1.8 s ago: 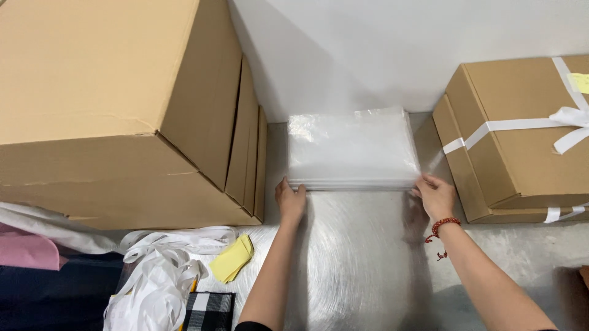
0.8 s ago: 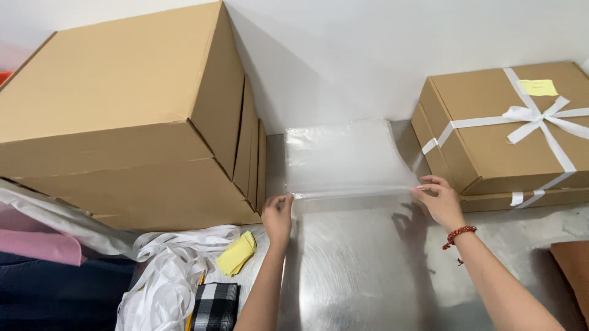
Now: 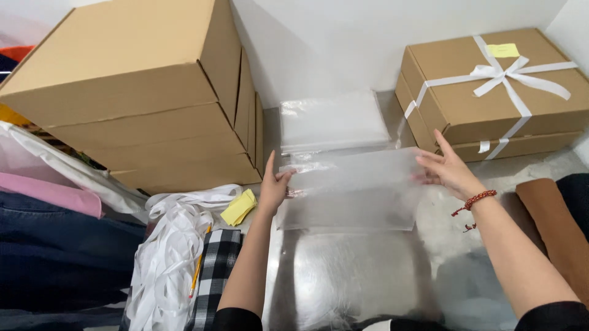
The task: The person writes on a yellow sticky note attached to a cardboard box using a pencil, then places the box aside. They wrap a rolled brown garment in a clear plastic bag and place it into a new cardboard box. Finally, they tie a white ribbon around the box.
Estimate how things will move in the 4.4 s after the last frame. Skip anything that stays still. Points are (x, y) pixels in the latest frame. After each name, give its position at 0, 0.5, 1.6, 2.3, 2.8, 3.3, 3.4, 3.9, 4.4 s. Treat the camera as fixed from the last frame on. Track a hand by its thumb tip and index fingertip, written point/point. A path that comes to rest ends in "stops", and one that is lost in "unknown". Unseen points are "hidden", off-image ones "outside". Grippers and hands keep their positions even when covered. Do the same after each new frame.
clear plastic bag: (350, 184) (353, 207) (351, 226) (361, 226) (367, 224) (367, 228) (371, 230) (378, 238) (396, 235)
left hand: (288, 176)/(273, 153) (303, 229)/(283, 215) (297, 271)/(299, 267) (330, 269)/(339, 268) (349, 263)/(355, 263) (337, 280)/(339, 272) (339, 291)/(341, 282) (319, 245)/(318, 238) (320, 230)/(330, 209)
right hand: (417, 161)/(438, 132) (415, 210)/(414, 201) (430, 267)/(429, 262) (390, 273)/(388, 263) (352, 289)/(367, 248) (411, 248)/(410, 250) (439, 246)/(437, 244) (469, 271)/(467, 241) (486, 251)/(485, 233)

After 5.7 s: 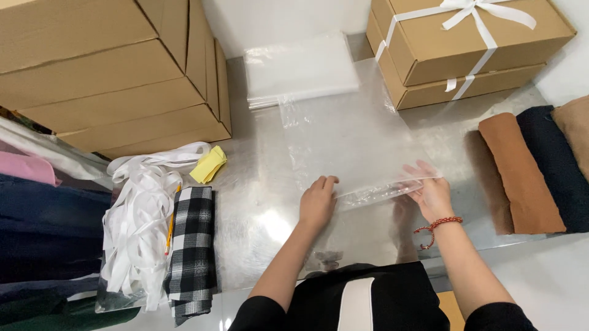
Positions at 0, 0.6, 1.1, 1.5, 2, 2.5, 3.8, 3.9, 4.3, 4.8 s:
clear plastic bag: (352, 143) (354, 146) (355, 143) (364, 143) (369, 139) (370, 142) (364, 148) (365, 148) (364, 151) (352, 162)
rolled rust-brown garment: (520, 174) (520, 174) (520, 174) (520, 174) (520, 165) (500, 173) (424, 214) (415, 199) (373, 164) (348, 155)
left hand: (331, 198)/(335, 183) (348, 193)/(343, 191) (365, 211)/(359, 213) (357, 202)/(363, 211) (358, 205)/(376, 198) (356, 210)/(372, 195) (360, 212)/(380, 197) (366, 214)/(388, 200) (380, 221)/(396, 208) (375, 248)/(395, 235)
right hand: (416, 168)/(418, 161) (352, 195)/(354, 176) (331, 151)/(333, 122) (382, 200)/(380, 197) (520, 186)/(544, 177) (484, 198)/(521, 188) (429, 222)/(424, 219) (419, 207)/(411, 210) (374, 172)/(359, 195) (331, 158)/(343, 165)

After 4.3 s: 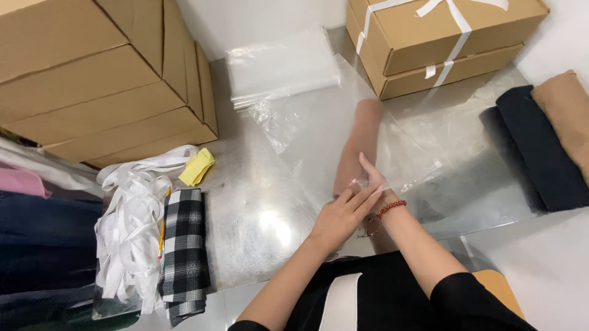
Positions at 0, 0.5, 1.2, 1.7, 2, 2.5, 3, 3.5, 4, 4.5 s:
clear plastic bag: (345, 138) (333, 149) (344, 153) (334, 154) (329, 152) (341, 154) (337, 161) (333, 167) (328, 160) (330, 164)
rolled rust-brown garment: (358, 152) (332, 144) (333, 146) (329, 152) (323, 145) (311, 109) stops
left hand: (364, 205)/(379, 191) (361, 232)/(378, 218) (331, 214)/(328, 219) (274, 199)/(277, 202) (283, 201)/(280, 199) (292, 213)/(299, 201) (297, 219)/(295, 208) (294, 215)/(288, 204) (291, 179)/(278, 162) (315, 147)/(300, 123)
right hand: (360, 160)/(347, 183) (316, 149)/(330, 156) (340, 165)/(329, 150) (332, 170)/(326, 147) (317, 161)/(320, 140) (301, 119)/(307, 102) (301, 159)/(313, 120) (358, 201)/(352, 174) (369, 206)/(363, 216) (320, 138)/(318, 117)

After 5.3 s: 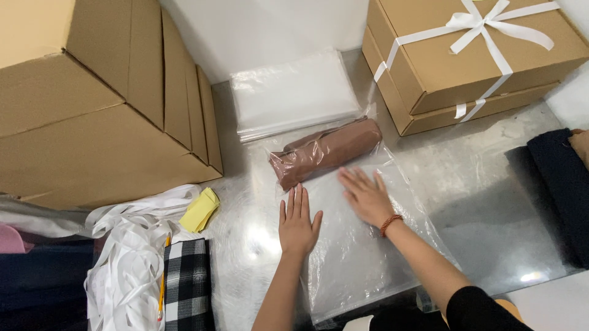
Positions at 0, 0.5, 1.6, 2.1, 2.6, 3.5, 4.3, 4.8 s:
clear plastic bag: (354, 221) (359, 222) (349, 223) (342, 212) (325, 172) (339, 217) (337, 210) (344, 219)
rolled rust-brown garment: (326, 153) (326, 153) (326, 153) (324, 150) (317, 151) (328, 176) (329, 179) (339, 187)
left hand: (322, 211)/(305, 191) (333, 235)/(317, 214) (285, 224)/(283, 221) (274, 204)/(274, 207) (242, 145)/(248, 152) (274, 245)/(279, 261) (272, 188)/(280, 199) (266, 188)/(277, 196)
right hand: (342, 193)/(336, 176) (334, 231)/(331, 208) (403, 184)/(406, 182) (411, 172)/(408, 177) (419, 128)/(418, 136) (419, 230)/(420, 233) (361, 162)/(378, 165) (370, 175)/(378, 170)

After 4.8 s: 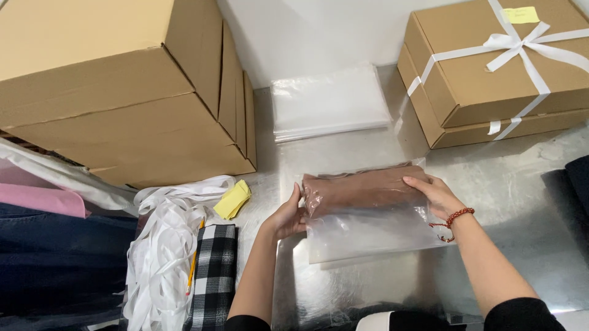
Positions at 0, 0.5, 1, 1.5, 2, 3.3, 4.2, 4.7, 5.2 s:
clear plastic bag: (370, 213) (372, 222) (373, 223) (371, 222) (371, 222) (379, 239) stops
rolled rust-brown garment: (364, 191) (364, 201) (366, 207) (371, 224) stops
plain cardboard box with hinged lid: (92, 37) (92, 37) (92, 37) (92, 37) (92, 37) (92, 37) (80, 22) (321, 79) (359, 150)
left hand: (298, 180)/(306, 192) (301, 178)/(304, 184) (311, 207)/(297, 201) (316, 244)/(314, 247) (317, 258)/(314, 256) (147, 249)/(143, 229) (138, 225)/(141, 201) (303, 191)/(301, 194) (321, 209)/(303, 214)
right hand: (398, 178)/(405, 176) (398, 187)/(404, 188) (409, 189)/(422, 185) (440, 228)/(439, 231) (446, 243)/(446, 238) (204, 74)/(205, 86) (204, 58)/(217, 59) (474, 142)/(442, 128) (463, 187)/(447, 187)

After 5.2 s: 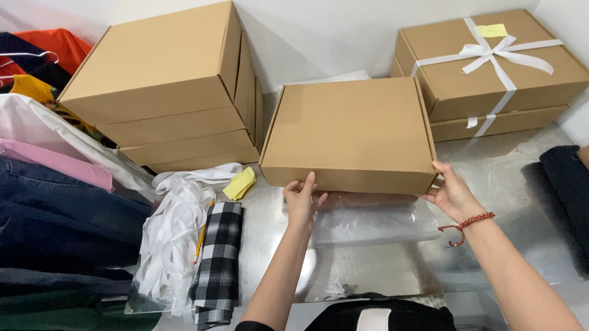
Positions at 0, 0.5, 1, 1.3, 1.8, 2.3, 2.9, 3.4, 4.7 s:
clear plastic bag: (370, 219) (370, 219) (370, 219) (370, 219) (370, 219) (370, 219) (369, 217) (380, 245) (376, 169)
rolled rust-brown garment: (368, 200) (368, 200) (368, 200) (368, 200) (368, 200) (368, 200) (364, 198) (378, 224) (375, 153)
plain cardboard box with hinged lid: (348, 131) (347, 140) (346, 146) (351, 147) (342, 110) (335, 116) (342, 132) stops
left hand: (312, 172)/(298, 183) (304, 183)/(300, 193) (306, 176)/(304, 185) (305, 125)/(306, 134) outside/(287, 5) (301, 149)/(305, 149) (310, 226)/(301, 220) (322, 257)/(318, 236) (317, 159)/(312, 152)
right hand: (435, 161)/(424, 165) (428, 164)/(418, 170) (428, 155)/(413, 161) (427, 148)/(423, 157) (424, 165)/(417, 158) (435, 162)/(429, 163) (414, 200)/(417, 202) (441, 253)/(437, 243) (440, 153)/(433, 152)

